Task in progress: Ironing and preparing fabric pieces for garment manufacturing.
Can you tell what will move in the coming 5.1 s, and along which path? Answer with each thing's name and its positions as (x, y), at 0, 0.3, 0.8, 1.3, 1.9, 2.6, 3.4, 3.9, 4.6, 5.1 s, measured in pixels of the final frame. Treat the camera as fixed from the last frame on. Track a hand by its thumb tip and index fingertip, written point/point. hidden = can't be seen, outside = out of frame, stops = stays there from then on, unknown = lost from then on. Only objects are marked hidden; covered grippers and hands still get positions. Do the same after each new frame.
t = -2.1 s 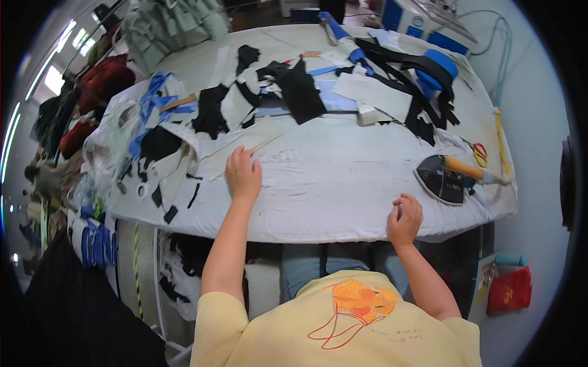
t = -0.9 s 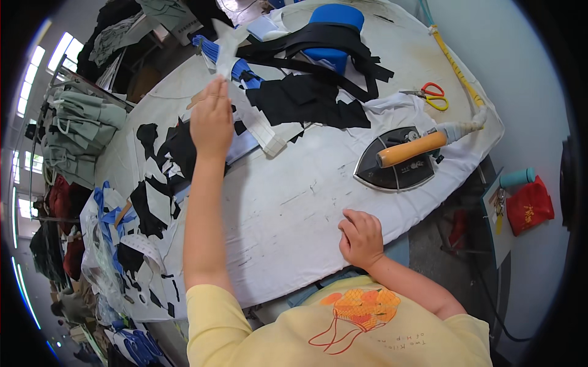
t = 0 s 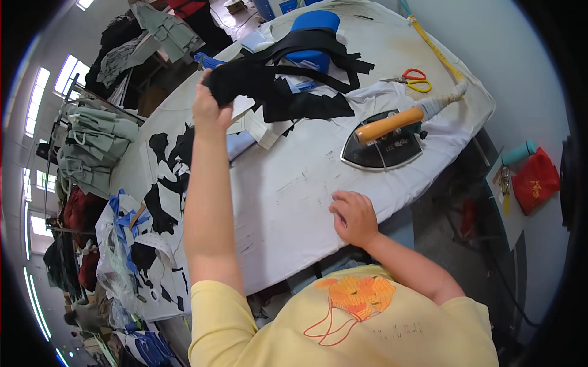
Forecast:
curved black fabric piece: hidden hidden hidden hidden (256, 157) (246, 162) (247, 161) (250, 156) (251, 152) (258, 137)
long black fabric strip: (253, 83) (202, 106) (202, 122) (207, 151) (250, 161) (243, 165) (247, 157) stops
left hand: (204, 78)/(208, 70) (145, 100)/(151, 81) (142, 83)/(154, 65) (128, 171)/(130, 168) (228, 224)/(220, 216) (240, 227)/(240, 221) (252, 224)/(253, 220) (251, 224)/(252, 221) (253, 221)/(253, 216) (250, 180)/(247, 172)
right hand: (341, 214)/(337, 203) (373, 137)/(373, 111) (340, 132)/(329, 93) (295, 142)/(295, 129) (308, 112)/(311, 113) (285, 115)/(290, 113) (300, 118)/(304, 117) (293, 113)/(299, 111) (266, 95)/(275, 94) (292, 81)/(302, 78)

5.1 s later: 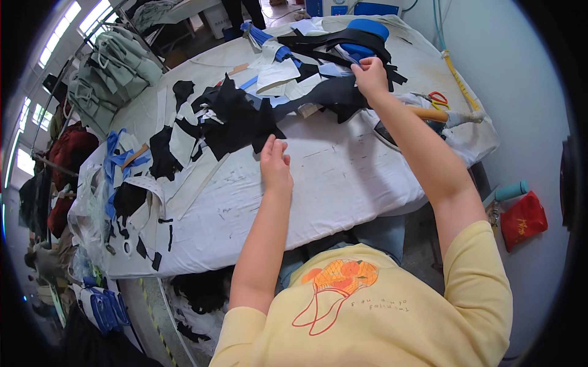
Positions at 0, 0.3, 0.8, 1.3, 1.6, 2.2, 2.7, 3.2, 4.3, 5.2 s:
curved black fabric piece: (294, 106) (289, 141) (277, 201) (285, 180) (285, 183) (286, 184) (288, 182) (288, 181) (294, 178) (264, 142)
left hand: (279, 140)/(273, 136) (321, 188)/(323, 177) (196, 180)/(199, 160) (208, 214)/(200, 208) (215, 219)/(200, 210) (266, 210)/(247, 189) (242, 249)/(236, 231) (227, 232)/(222, 221) (226, 218)/(221, 206) (214, 165)/(205, 155)
right hand: (344, 64)/(351, 66) (303, 122)/(289, 148) (346, 235)/(337, 237) (343, 162)/(347, 159) (346, 159)/(353, 155) (323, 188)/(318, 159) (363, 202)/(360, 179) (370, 177)/(368, 161) (362, 164)/(365, 154) (333, 92)/(337, 85)

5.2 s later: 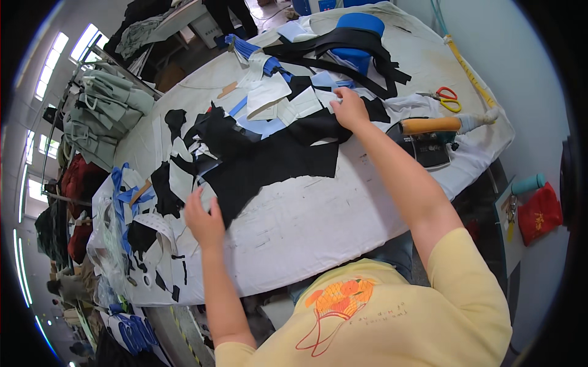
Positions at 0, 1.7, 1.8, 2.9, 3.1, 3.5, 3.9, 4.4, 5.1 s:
curved black fabric piece: (271, 165) (271, 165) (271, 165) (271, 165) (271, 165) (271, 165) (259, 181) (263, 192) (295, 214)
curved white pattern piece: (301, 105) (185, 103) (189, 116) (291, 213) (303, 213) (291, 216) (292, 214) (292, 214) hidden
left hand: (214, 200)/(203, 191) (186, 127)/(171, 93) (181, 129)/(170, 94) (223, 258)/(207, 249) (297, 237)/(289, 216) (244, 254)/(220, 241) (210, 208)/(201, 201) (190, 213)/(188, 209) (227, 247)/(224, 245)
right hand: (331, 103)/(335, 93) (243, 209)/(218, 130) (260, 226)/(234, 155) (356, 182)/(358, 169) (332, 214)/(322, 190) (360, 209)/(356, 180) (326, 146)/(332, 135) (337, 145)/(340, 135) (364, 183)/(366, 170)

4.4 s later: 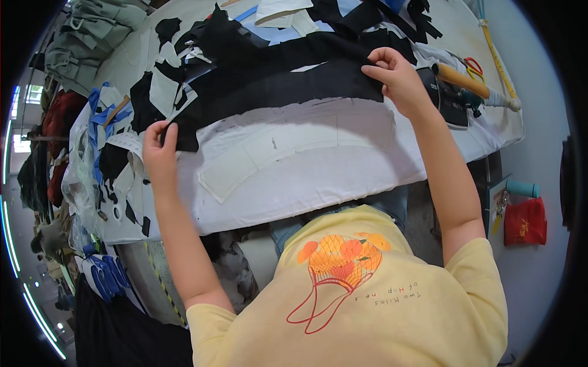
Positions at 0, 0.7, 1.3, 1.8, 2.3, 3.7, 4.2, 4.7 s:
curved black fabric piece: (276, 91) (303, 134) (306, 133) (315, 133) (296, 137) (276, 144) (287, 146) (299, 149)
left hand: (171, 125)/(169, 121) (210, 169)/(206, 167) (206, 167)/(202, 166) (204, 167)/(201, 167) (205, 170)/(199, 169) unknown
right hand: (363, 68)/(368, 59) (382, 119)/(385, 106) (383, 119)/(389, 105) (393, 118)/(398, 106) (334, 153)/(329, 128) (301, 174)/(285, 142) (339, 169)/(333, 136) (362, 186)/(359, 180)

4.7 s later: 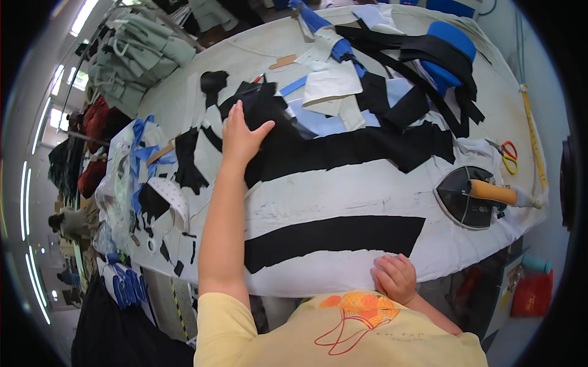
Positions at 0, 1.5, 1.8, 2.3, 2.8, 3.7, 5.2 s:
wide black fabric scrap: (270, 112) (326, 86) stops
narrow black fabric scrap: (213, 85) (219, 64) (211, 49) (208, 46) (255, 76) stops
left hand: (269, 122)/(238, 100) (196, 44)/(205, 43) (177, 23)/(187, 18) (161, 8)/(169, 2) (174, 144)/(172, 139) (161, 151)/(159, 147) (125, 205)/(133, 201)
right hand: (377, 275)/(376, 271) (372, 280)/(374, 272) (372, 277)/(374, 271) (374, 275)/(374, 271) (378, 273)/(380, 269) (384, 271)/(384, 269) (393, 259)/(391, 259)

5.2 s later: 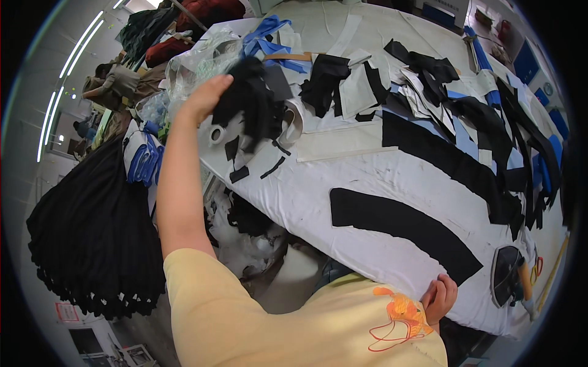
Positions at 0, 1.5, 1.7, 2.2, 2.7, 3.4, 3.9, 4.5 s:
sheer black interfacing piece: (248, 101) (273, 92) (275, 128) (268, 127) (316, 130) (307, 129) (288, 117) (290, 127)
left hand: (231, 76)/(237, 79) (199, 73)/(199, 69) (219, 128)/(213, 118) (329, 138)/(326, 131) (334, 98)/(335, 102) (284, 72)/(287, 79) (225, 80)/(237, 82) (277, 120)/(271, 101)
right hand: (435, 285)/(436, 284) (432, 288)/(434, 283) (434, 286)/(436, 282) (433, 289)/(435, 283) (436, 286)/(439, 281) (343, 143)/(374, 93) (306, 112)/(306, 86) (307, 108)/(308, 105)

